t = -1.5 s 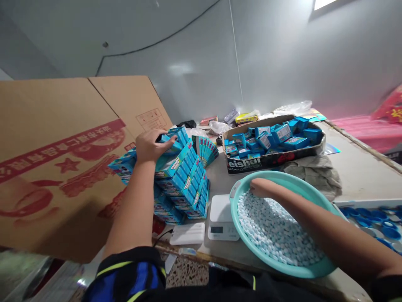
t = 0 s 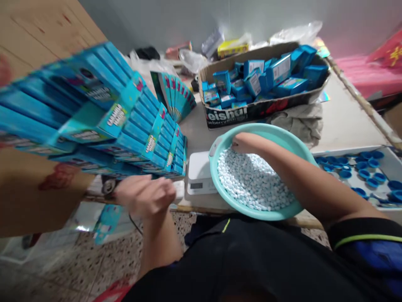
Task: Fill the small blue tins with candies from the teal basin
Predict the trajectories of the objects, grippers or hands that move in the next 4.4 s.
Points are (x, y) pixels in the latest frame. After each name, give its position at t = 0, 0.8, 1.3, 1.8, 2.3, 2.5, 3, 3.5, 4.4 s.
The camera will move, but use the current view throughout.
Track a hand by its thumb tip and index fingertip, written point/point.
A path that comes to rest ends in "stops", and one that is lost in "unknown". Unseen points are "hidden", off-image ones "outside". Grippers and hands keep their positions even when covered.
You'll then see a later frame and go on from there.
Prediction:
left hand: (167, 176)/(168, 174) (213, 193)/(210, 199) (213, 191)/(212, 186) (211, 187)/(209, 193) (210, 188)/(209, 192) (198, 185)/(202, 183) (225, 88)/(219, 69) (222, 91)/(214, 80) (233, 158)/(220, 144)
right hand: (232, 149)/(235, 151) (234, 146)/(239, 150) (236, 148)/(239, 151) (235, 149)/(240, 151) (234, 150)/(240, 151) (228, 153)/(236, 153) (233, 176)/(235, 170) (223, 195)/(232, 172) (237, 193)/(236, 188)

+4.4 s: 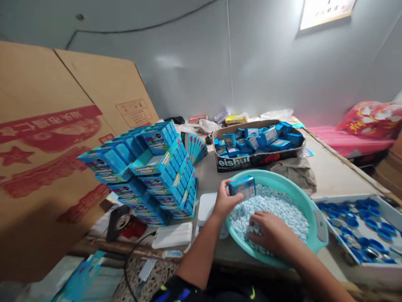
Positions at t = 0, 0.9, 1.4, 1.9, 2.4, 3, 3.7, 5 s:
small blue candy tin: (242, 188) (243, 177) (252, 184) (247, 176) (259, 177) (260, 179) (260, 179) (256, 177)
handful of pale blue candies: hidden hidden hidden (259, 200) (269, 162) (263, 168) (264, 174) hidden
left hand: (245, 194)/(233, 183) (247, 181)/(239, 167) (254, 193)/(253, 179) (252, 185)/(248, 173) (262, 186)/(265, 176) (263, 188)/(264, 182) (262, 187)/(267, 180) (260, 185)/(262, 175)

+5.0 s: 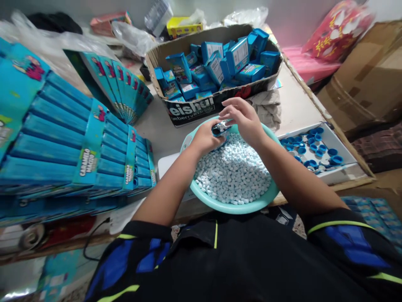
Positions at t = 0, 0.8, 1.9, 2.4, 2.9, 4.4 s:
left hand: (226, 140)/(227, 127) (223, 141)/(227, 126) (223, 143)/(224, 123) (221, 129)/(222, 123) (228, 145)/(229, 128) (223, 144)/(225, 139)
right hand: (226, 107)/(223, 108) (230, 123)/(225, 127) (219, 129)/(212, 125) (226, 177)/(226, 157) unknown

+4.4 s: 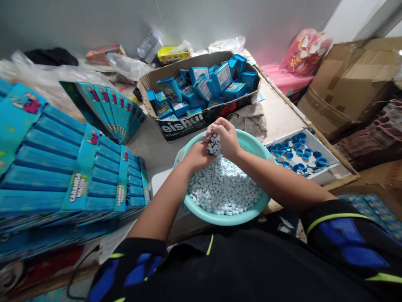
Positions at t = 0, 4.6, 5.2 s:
left hand: (214, 157)/(217, 151) (126, 184)/(146, 177) (93, 197)/(125, 183)

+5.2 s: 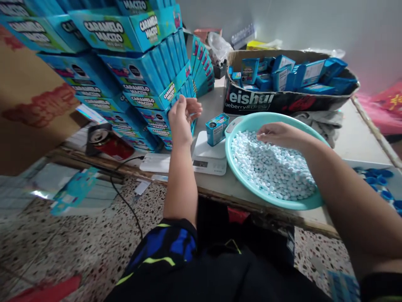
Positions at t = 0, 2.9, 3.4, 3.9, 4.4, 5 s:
left hand: (178, 91)/(195, 102) (198, 108)/(204, 118) (201, 111)/(207, 119) (203, 112)/(208, 119) (197, 97)/(200, 108) (198, 98)/(202, 107)

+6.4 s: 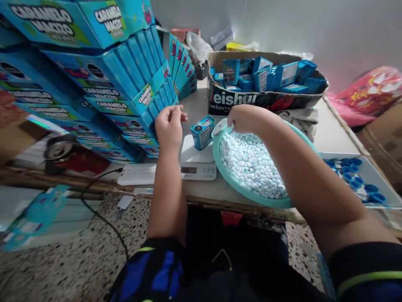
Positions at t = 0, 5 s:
small blue candy tin: (203, 133) (254, 58)
left hand: (180, 103)/(184, 110) (253, 74)/(245, 59)
right hand: (230, 129)/(228, 128) (240, 134)/(244, 136)

